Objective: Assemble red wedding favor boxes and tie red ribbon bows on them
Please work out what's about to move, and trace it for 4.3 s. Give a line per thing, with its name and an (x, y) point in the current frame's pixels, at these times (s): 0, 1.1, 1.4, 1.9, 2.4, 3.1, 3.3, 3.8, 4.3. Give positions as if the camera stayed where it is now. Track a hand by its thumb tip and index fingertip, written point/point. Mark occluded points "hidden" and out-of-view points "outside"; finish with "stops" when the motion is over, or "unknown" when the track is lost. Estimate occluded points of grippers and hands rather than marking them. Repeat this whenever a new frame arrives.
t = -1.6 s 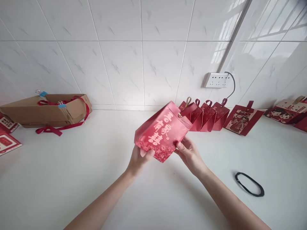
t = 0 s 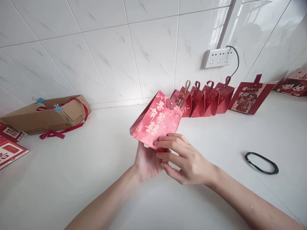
red floral favor box: (156, 123) (155, 123) (177, 137) (165, 150) (162, 151) (168, 155) (166, 156) stops
dark red ribbon strap: (173, 101) (164, 97) (181, 103) (176, 138) (178, 140) (172, 127) (171, 127) (172, 128) (174, 128)
left hand: (156, 135)/(167, 137) (149, 130)/(166, 135) (164, 148)/(163, 136) (164, 150)/(157, 143) (159, 150)/(161, 146) (171, 160)/(163, 150) (172, 162)/(165, 151) (171, 162)/(166, 148) (172, 161)/(169, 147)
right hand: (165, 161)/(157, 160) (175, 141)/(169, 141) (197, 123)/(182, 120) (180, 147)/(173, 142) (174, 143)/(172, 142) (168, 141)/(172, 138) (167, 142)/(170, 139) (169, 142)/(175, 146) (170, 142)/(172, 142)

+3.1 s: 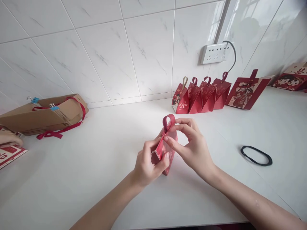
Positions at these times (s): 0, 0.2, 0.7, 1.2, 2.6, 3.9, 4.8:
red floral favor box: (166, 150) (164, 151) (162, 151) (162, 151) (158, 134) (150, 129) (153, 135)
dark red ribbon strap: (168, 122) (168, 122) (169, 123) (171, 124) (179, 127) (169, 134) (190, 140)
left hand: (168, 154)/(161, 145) (169, 156)/(162, 146) (168, 157)/(163, 143) (169, 156)/(166, 142) (151, 138)/(154, 131) (153, 139)/(163, 140) (140, 126)/(137, 119)
right hand: (165, 137)/(169, 133) (164, 137)/(167, 134) (165, 137)/(172, 141) (167, 137)/(169, 137) (174, 130)/(176, 137) (171, 134)/(165, 136) (188, 125)/(190, 134)

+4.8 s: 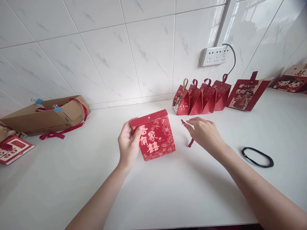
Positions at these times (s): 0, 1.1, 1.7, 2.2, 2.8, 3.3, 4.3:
red floral favor box: (154, 135) (165, 130) (158, 135) (153, 140) (157, 131) (159, 138) (119, 125)
dark red ribbon strap: (190, 141) hidden (195, 132) stops
left hand: (141, 127)/(139, 120) (163, 147)/(146, 116) (158, 149)/(170, 134) (145, 131)/(132, 114) (138, 130)/(139, 113) (151, 163)/(127, 112) (101, 120)/(116, 116)
right hand: (189, 126)/(191, 135) (181, 128)/(176, 118) (174, 147)/(168, 143) (161, 146)/(155, 140) (165, 135)/(160, 136) (169, 136)/(167, 149) (165, 139)/(165, 138)

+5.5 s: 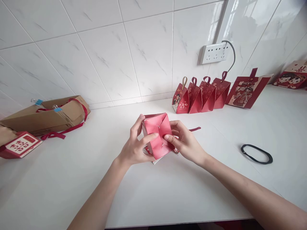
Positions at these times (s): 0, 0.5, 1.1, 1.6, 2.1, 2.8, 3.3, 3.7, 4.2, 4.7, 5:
red floral favor box: (157, 135) (158, 135) (156, 133) (159, 136) (160, 134) (156, 133) (157, 135) (156, 133) (157, 130) (154, 124) (154, 123)
left hand: (159, 151)/(158, 136) (159, 151)/(158, 137) (157, 147)/(156, 137) (160, 151)/(159, 141) (159, 147)/(160, 135) (155, 137)/(156, 128) (151, 144)/(156, 129) (146, 142)/(146, 134) (155, 145)/(154, 125) (142, 131)/(141, 115) (138, 128)/(139, 127)
right hand: (165, 134)/(165, 129) (167, 136)/(162, 131) (164, 142)/(164, 116) (162, 137)/(162, 122) (166, 137)/(164, 119) (161, 142)/(161, 132) (160, 145)/(166, 120) (178, 122)/(177, 123) (165, 136)/(167, 122) (170, 134)/(168, 124) (173, 128)/(168, 119)

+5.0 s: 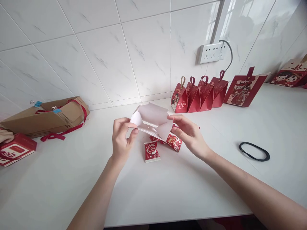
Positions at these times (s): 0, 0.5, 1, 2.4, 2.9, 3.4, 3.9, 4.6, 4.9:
red floral favor box: (153, 122) (153, 126) (154, 127) (156, 129) (156, 131) (152, 130) (156, 127) (154, 125) (153, 125)
left hand: (137, 128)/(138, 127) (137, 133)/(139, 134) (141, 130)/(143, 129) (146, 133)/(139, 120) (146, 136)/(153, 125) (145, 128)/(140, 121) (152, 134)/(147, 122) (153, 135)/(153, 126) (152, 135)/(153, 126)
right hand: (172, 127)/(167, 119) (170, 129)/(171, 121) (170, 132)/(161, 119) (169, 129)/(168, 127) (169, 133)/(165, 130) (169, 133)/(168, 133) (161, 140)/(163, 131) (160, 141)/(155, 128) (158, 147)/(159, 138)

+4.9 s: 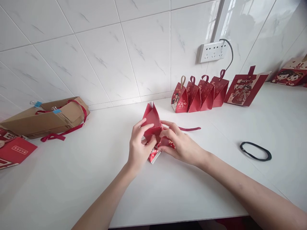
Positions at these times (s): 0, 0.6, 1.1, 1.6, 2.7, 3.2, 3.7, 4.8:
red floral favor box: (153, 125) (155, 122) (156, 121) (156, 122) (158, 121) (157, 121) (160, 126) (152, 128)
left hand: (152, 136)/(154, 126) (155, 137)/(159, 128) (155, 137)/(159, 127) (154, 139)/(161, 128) (154, 140)/(162, 129) (156, 139)/(161, 126) (156, 137)/(155, 123) (148, 140)/(152, 127)
right hand: (159, 147)/(160, 139) (162, 140)/(168, 139) (163, 138)/(168, 138) (164, 138)/(169, 138) (165, 137)/(168, 138) (165, 137)/(168, 136) (166, 134)/(169, 120) (164, 159)/(157, 156)

